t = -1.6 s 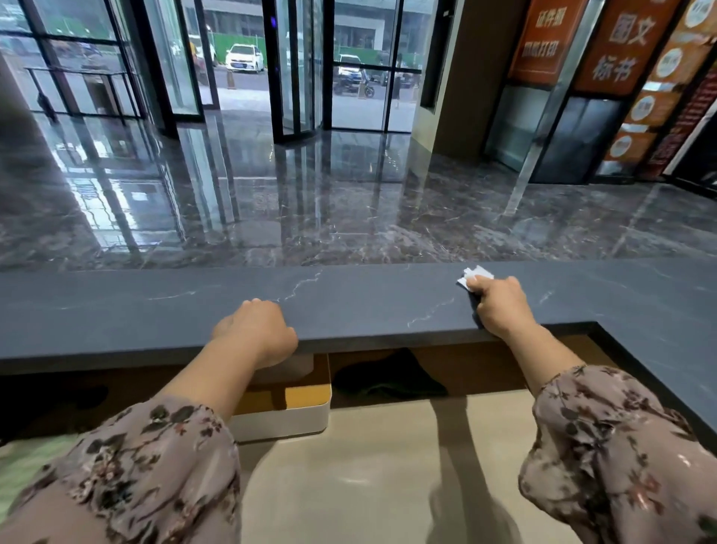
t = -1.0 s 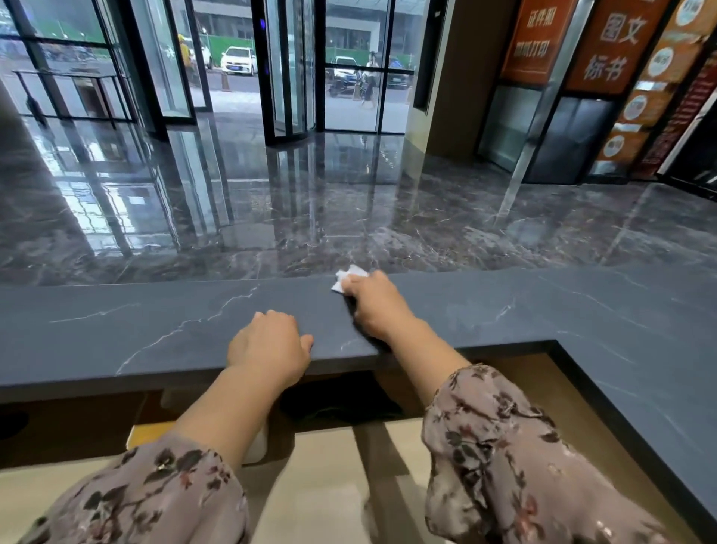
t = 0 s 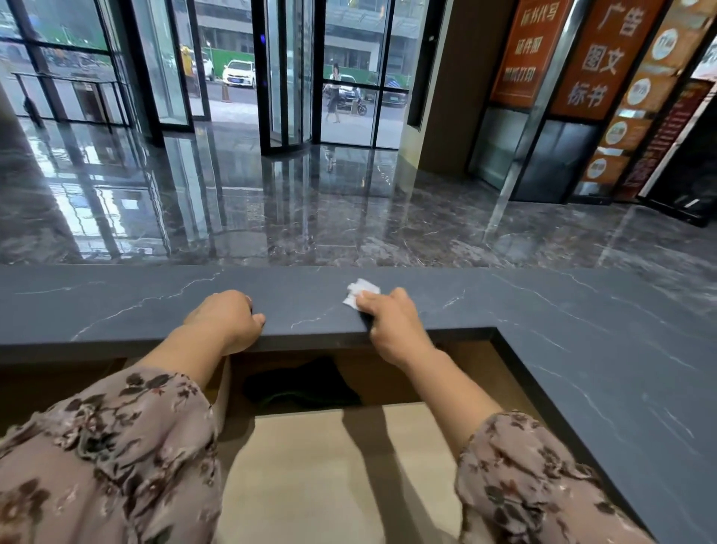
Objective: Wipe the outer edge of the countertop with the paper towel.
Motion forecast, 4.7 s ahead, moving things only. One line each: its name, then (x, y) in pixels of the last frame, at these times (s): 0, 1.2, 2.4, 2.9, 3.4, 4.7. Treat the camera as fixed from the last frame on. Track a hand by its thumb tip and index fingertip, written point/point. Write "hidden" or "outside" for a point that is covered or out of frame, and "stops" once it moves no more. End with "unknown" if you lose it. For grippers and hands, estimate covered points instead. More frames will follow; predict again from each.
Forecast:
crumpled white paper towel: (361, 293) (447, 317) (173, 321) (203, 319) (366, 324) (502, 301)
left hand: (257, 310)/(245, 309) (259, 310)/(245, 301) (87, 356)/(124, 307) (106, 362)/(147, 314) (224, 348)/(261, 305) (435, 317)/(439, 305)
right hand: (376, 319)/(359, 305) (470, 335)/(463, 326) (168, 340)/(180, 322) (209, 334)/(216, 321) (376, 327)/(374, 324) (517, 312)/(524, 322)

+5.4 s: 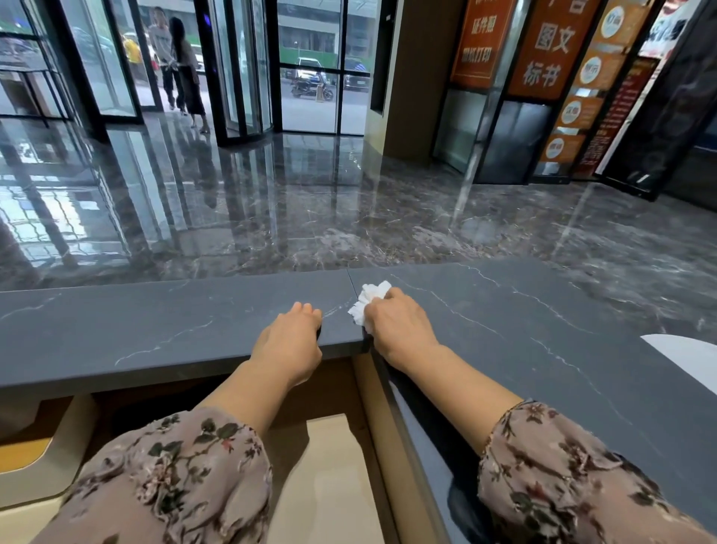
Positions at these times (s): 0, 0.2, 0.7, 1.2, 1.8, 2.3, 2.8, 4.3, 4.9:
crumpled white paper towel: (369, 301) (367, 305) (438, 299) (368, 288) (528, 281) (424, 267) (474, 263) (515, 272) (579, 296)
left hand: (303, 337)/(315, 329) (307, 336)/(316, 325) (311, 338)/(319, 313) (311, 337)/(319, 318) (402, 329)/(378, 301) (421, 339)/(395, 334) (422, 339)/(390, 315) (431, 345)/(388, 330) (459, 357)/(431, 355)
right hand: (384, 320)/(372, 316) (390, 322)/(378, 319) (447, 317)/(435, 306) (375, 304)/(360, 295) (542, 291)/(529, 276) (425, 281)/(417, 276) (490, 277)/(474, 269) (519, 281)/(507, 275) (593, 310)/(579, 302)

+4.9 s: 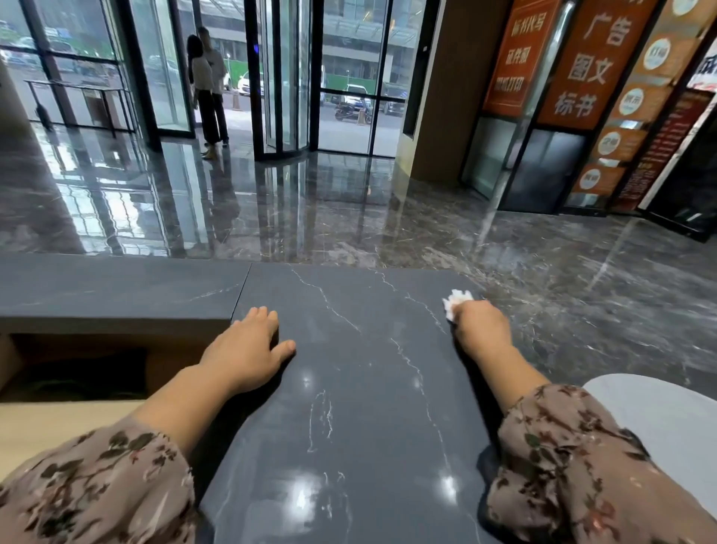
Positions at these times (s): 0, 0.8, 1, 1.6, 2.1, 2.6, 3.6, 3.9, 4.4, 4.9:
crumpled white paper towel: (456, 302) (338, 324) (416, 311) (412, 333) (403, 340) (462, 359) (508, 377) (385, 407) (502, 401) (450, 429)
left hand: (295, 340)/(273, 336) (320, 400)/(284, 355) (320, 401)/(282, 356) (321, 402)/(283, 370) (322, 402)/(286, 368) (322, 401)/(285, 373) (322, 398)/(282, 378) (324, 395)/(285, 374) (321, 399)/(279, 378) (318, 399)/(278, 370)
right hand: (463, 316)/(460, 309) (351, 346)/(330, 321) (421, 325)/(410, 306) (412, 357)/(397, 357) (409, 359)/(394, 333) (461, 380)/(448, 372) (507, 402)/(495, 384) (385, 441)/(367, 436) (524, 439)/(490, 384) (440, 450)/(431, 454)

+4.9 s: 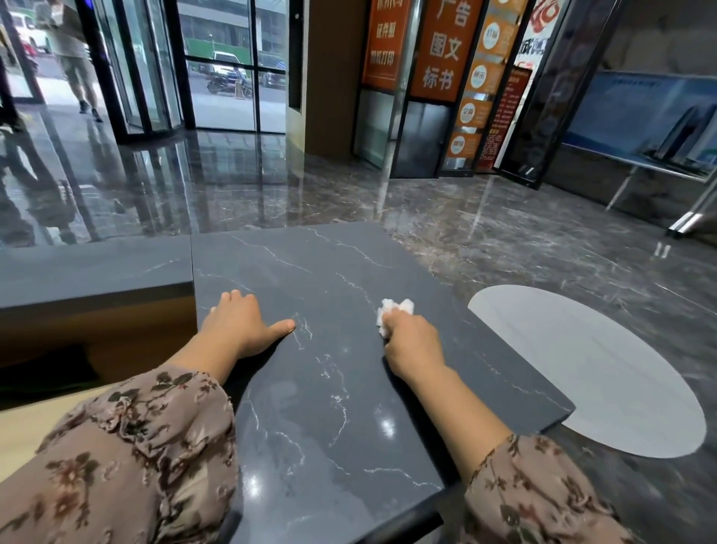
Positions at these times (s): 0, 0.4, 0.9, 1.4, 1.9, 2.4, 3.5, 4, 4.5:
crumpled white paper towel: (393, 312) (316, 352) (465, 315) (361, 358) (363, 356) (474, 338) (492, 356) (364, 407) (510, 370)
left hand: (296, 319)/(252, 311) (298, 365)/(269, 336) (319, 392)/(281, 344) (319, 391)/(282, 352) (317, 393)/(277, 351) (319, 390)/(282, 345) (317, 388)/(278, 358) (321, 390)/(281, 362) (317, 428)/(272, 390)
right hand: (389, 327)/(384, 331) (333, 372)/(314, 368) (484, 336)/(470, 329) (369, 381)/(352, 369) (377, 375)/(357, 365) (484, 354)/(471, 352) (512, 372)/(495, 366) (380, 441)/(352, 421) (529, 403)/(502, 363)

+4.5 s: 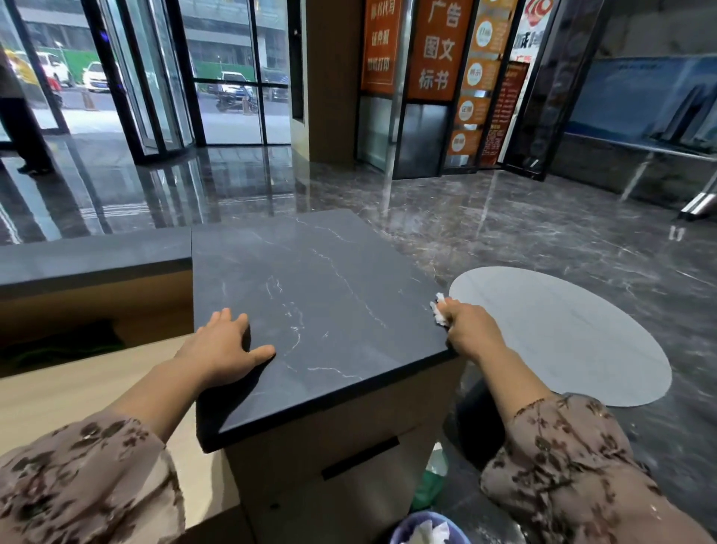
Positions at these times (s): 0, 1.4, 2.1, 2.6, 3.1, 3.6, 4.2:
crumpled white paper towel: (440, 308) (423, 339) (424, 308) (284, 272) (285, 256) (228, 246) (285, 242)
left hand: (276, 344)/(246, 323) (264, 358)/(271, 346) (267, 355)/(272, 330) (189, 302)/(192, 284) (201, 301)/(212, 279) (203, 296)/(199, 274) (203, 297)/(194, 274)
right hand: (454, 332)/(436, 304) (431, 371)/(412, 357) (434, 327)/(424, 315) (280, 288)/(281, 276) (287, 262)/(286, 246) (234, 254)/(234, 247) (293, 250)/(290, 247)

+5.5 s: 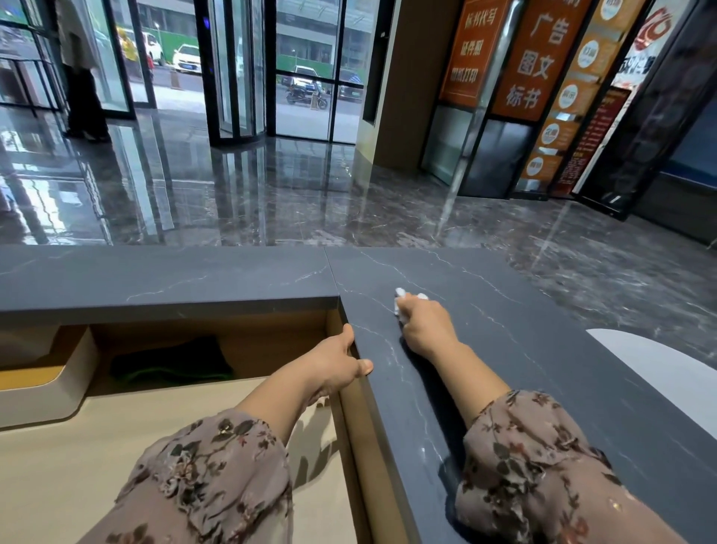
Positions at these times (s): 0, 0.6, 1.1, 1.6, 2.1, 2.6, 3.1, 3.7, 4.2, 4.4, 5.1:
crumpled white paper towel: (404, 301) (416, 332) (457, 331) (384, 372) (510, 354) (401, 358) (468, 394) (438, 388) (486, 430) (551, 418) (438, 503)
left hand: (369, 365)/(353, 325) (370, 376)/(369, 341) (377, 401)/(369, 355) (379, 404)/(384, 374) (382, 433)/(394, 399) (376, 378)/(372, 400) (390, 394)/(386, 403) (387, 413)/(404, 416) (387, 412)/(397, 419) (390, 420)/(406, 430) (404, 483)/(416, 480)
right hand: (414, 319)/(397, 306) (443, 359)/(404, 321) (465, 353)/(448, 331) (409, 402)/(368, 358) (520, 379)/(497, 349) (407, 389)/(388, 352) (500, 428)/(450, 382) (442, 414)/(422, 385) (514, 464)/(466, 415) (572, 451)/(536, 430) outside/(413, 485)

